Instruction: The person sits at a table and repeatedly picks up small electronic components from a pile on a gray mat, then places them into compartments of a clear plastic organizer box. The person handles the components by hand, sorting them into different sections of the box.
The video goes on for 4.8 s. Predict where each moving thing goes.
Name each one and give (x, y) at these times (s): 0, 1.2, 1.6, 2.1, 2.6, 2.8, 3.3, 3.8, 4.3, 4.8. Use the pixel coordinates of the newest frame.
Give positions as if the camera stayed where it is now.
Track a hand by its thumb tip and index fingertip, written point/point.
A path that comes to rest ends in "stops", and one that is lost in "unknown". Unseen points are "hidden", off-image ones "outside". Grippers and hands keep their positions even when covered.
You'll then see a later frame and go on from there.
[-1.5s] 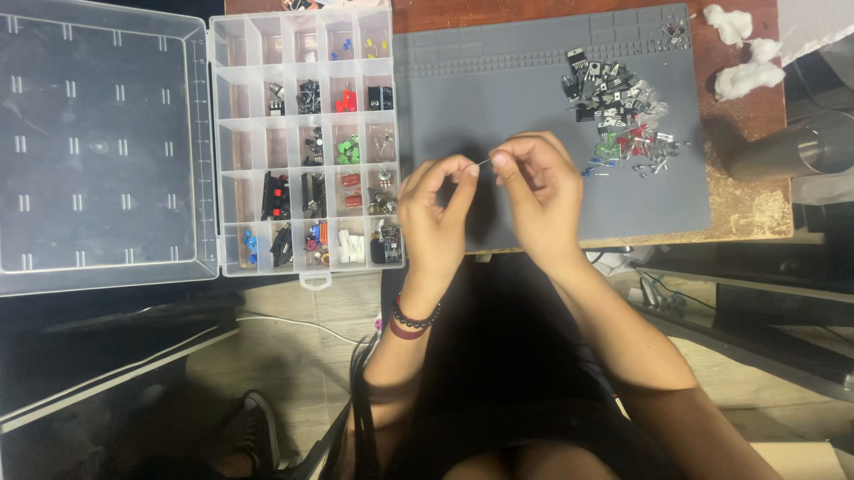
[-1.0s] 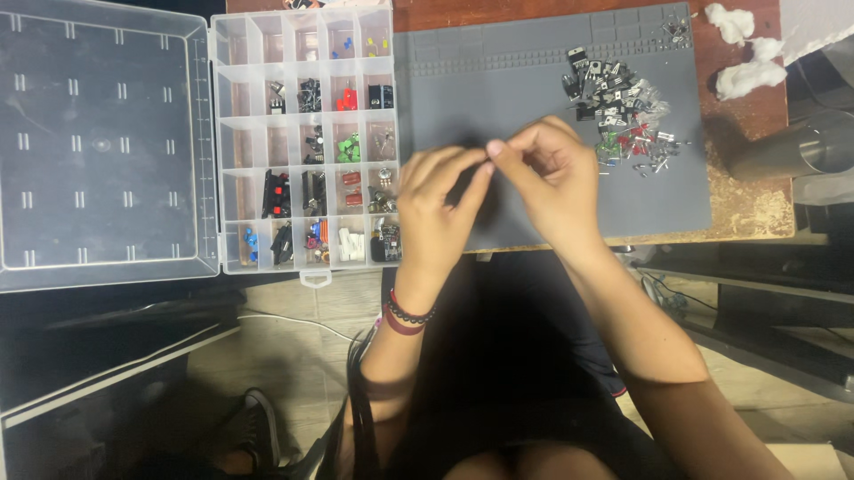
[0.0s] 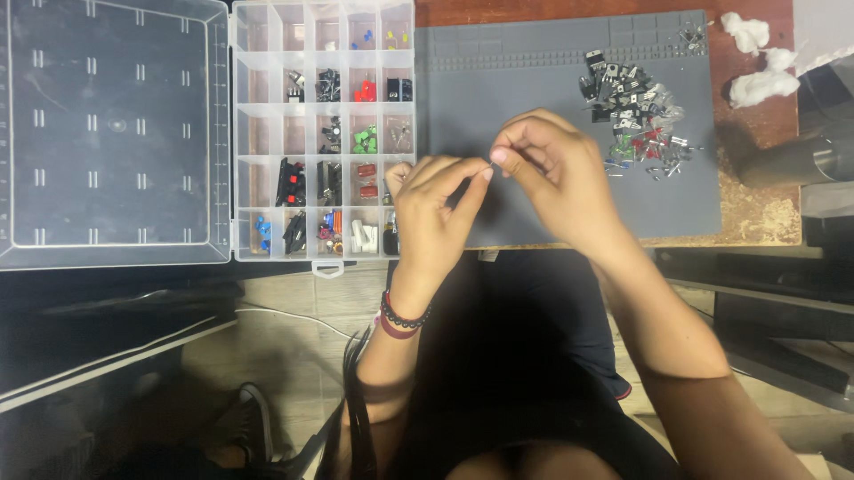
small blue LED: (492, 165) (366, 18) hidden hidden hidden hidden hidden hidden hidden hidden
small blue LED: hidden hidden hidden hidden (640, 155) (567, 147) (482, 156) stops
left hand: (489, 170)/(493, 166) (455, 187)/(457, 188) (490, 188)/(493, 187) (525, 182)/(526, 179) (526, 175)/(526, 171) (537, 161)/(532, 144) (474, 152)/(474, 144) (477, 159)/(471, 151) (476, 156)/(472, 148) (471, 152)/(472, 146)
right hand: (494, 148)/(493, 156) (361, 12)/(365, 9) (609, 76)/(616, 81) (627, 167)/(632, 159) (644, 159)/(644, 158) (576, 154)/(592, 147) (489, 165)/(492, 153) (487, 158)/(477, 159) stops

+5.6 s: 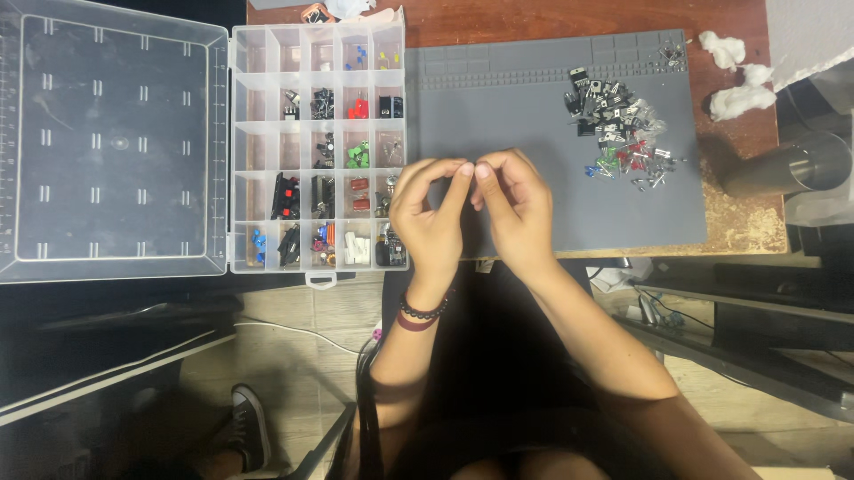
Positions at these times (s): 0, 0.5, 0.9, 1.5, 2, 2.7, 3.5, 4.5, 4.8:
small blue LED: (474, 164) (471, 166) (465, 168) (465, 169) (429, 177) (401, 155) hidden hidden hidden
left hand: (470, 164)/(464, 164) (466, 169)/(465, 162) (452, 164)/(453, 160) (463, 170)/(461, 160) (424, 175)/(422, 171) (309, 181)/(317, 179) (289, 199)/(297, 216) (493, 177)/(496, 188) (505, 179)/(508, 188)
right hand: (483, 162)/(472, 174) (483, 163)/(469, 169) (481, 169)/(470, 172) (469, 175)/(469, 164) (434, 178)/(433, 173) (405, 155)/(405, 157) (374, 28)/(352, 20) (605, 187)/(609, 178) (613, 180)/(611, 183)

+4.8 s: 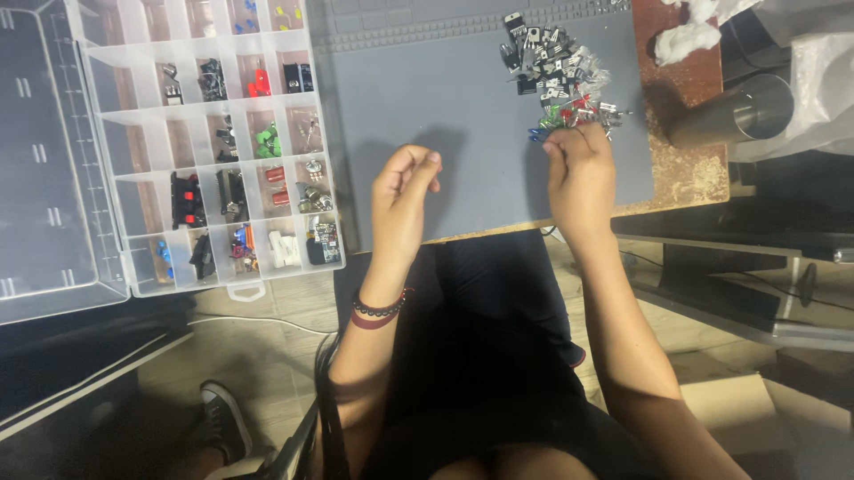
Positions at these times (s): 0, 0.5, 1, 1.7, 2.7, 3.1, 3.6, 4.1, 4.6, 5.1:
small blue LED: (538, 135) (428, 169) (348, 174) (374, 167) (398, 161) (308, 34) outside hidden hidden hidden
small blue LED: hidden hidden (514, 144) (514, 144) (514, 144) (514, 144) (514, 144) (524, 143) (534, 141) (543, 140)
left hand: (433, 154)/(438, 163) (432, 178)/(428, 161) (339, 181)/(344, 174) (376, 172)/(372, 165) (389, 175)/(394, 173) (378, 180)/(381, 181) (366, 183)/(365, 181) (369, 181)/(374, 181) (402, 181)/(406, 180) (448, 178)/(447, 177)
right hand: (555, 140)/(552, 143) (436, 169)/(435, 172) (359, 206)/(357, 212) (379, 161)/(372, 156) (402, 147)/(397, 148) (309, 45)/(314, 32) outside outside (456, 55)/(457, 51) (541, 148)/(542, 137)

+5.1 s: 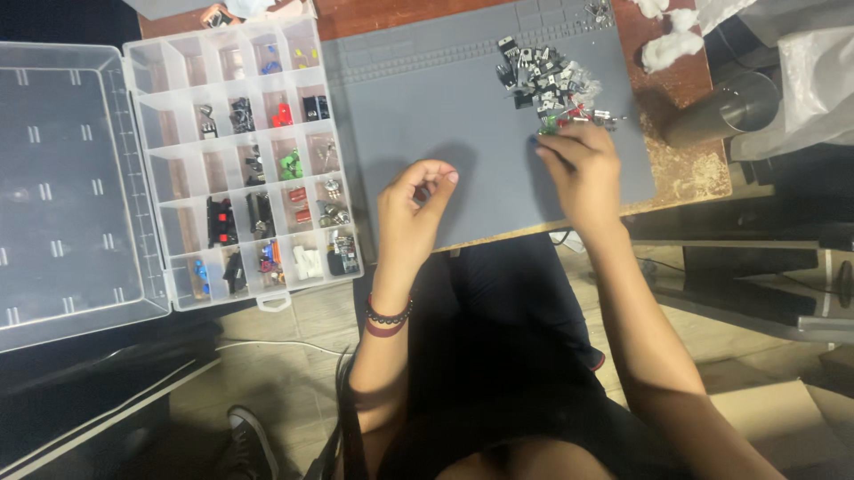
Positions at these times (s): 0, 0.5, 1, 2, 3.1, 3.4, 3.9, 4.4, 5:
small blue LED: (539, 136) (538, 133) (454, 165) (423, 178) (414, 187) (421, 194) (417, 188) (419, 184) (424, 183)
left hand: (454, 177)/(453, 175) (447, 178)/(447, 178) (464, 180)/(457, 168) (432, 188)/(442, 185) (430, 187)/(434, 188) (432, 196)/(437, 192) (421, 194)/(423, 186) (430, 186)/(427, 177) (431, 187)/(433, 179)
right hand: (540, 147)/(541, 137) (543, 133)/(547, 126) (461, 168)/(458, 159) (441, 165)/(433, 158) (433, 177)/(432, 176) (436, 174)/(438, 186) (437, 166)/(429, 172) (438, 172)/(433, 171) (447, 163)/(436, 174)

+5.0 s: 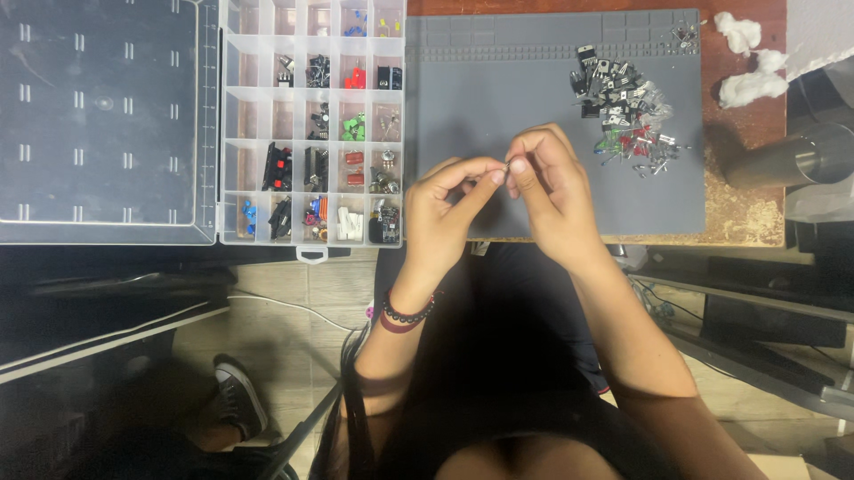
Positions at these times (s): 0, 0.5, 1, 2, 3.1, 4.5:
small blue LED: (507, 164) (499, 165) (483, 169) outside hidden hidden
left hand: (501, 174)/(504, 167) (489, 177)/(492, 170) (482, 180)/(479, 166) (420, 160)/(423, 156) (530, 169)/(527, 163) (557, 184)/(556, 171)
right hand: (520, 154)/(507, 163) (514, 152)/(505, 157) (487, 158)/(489, 160) outside (641, 193)/(653, 181) (640, 164)/(638, 166)

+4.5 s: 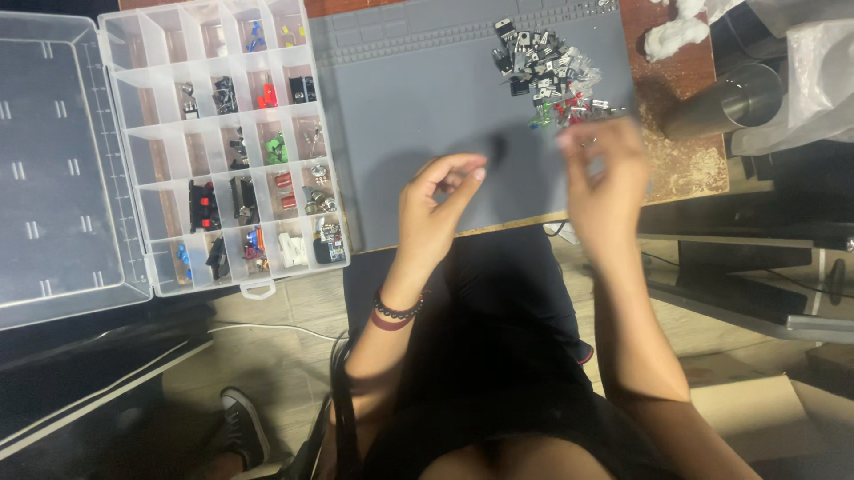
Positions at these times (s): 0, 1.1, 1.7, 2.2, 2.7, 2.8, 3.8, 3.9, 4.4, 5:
small blue LED: (559, 136) (444, 168) (451, 164) (448, 177) (425, 174) (423, 175) (328, 173) (324, 174) (293, 165) (249, 28)
left hand: (484, 174)/(481, 160) (421, 166)/(418, 156) (396, 166)/(404, 161) (443, 188)/(445, 176) (422, 183)/(423, 170) (420, 184)/(421, 171) (337, 182)/(327, 171) (335, 178)/(327, 175) (300, 177)/(298, 174) (339, 191)/(348, 191)
right hand: (565, 138)/(563, 141) (457, 163)/(450, 170) (474, 160)/(469, 166) (458, 174)/(461, 180) (430, 168)/(431, 170) (428, 168)/(430, 171) (327, 171)/(332, 171) (324, 169)/(328, 172) (294, 155)/(300, 159) (257, 19)/(258, 37)

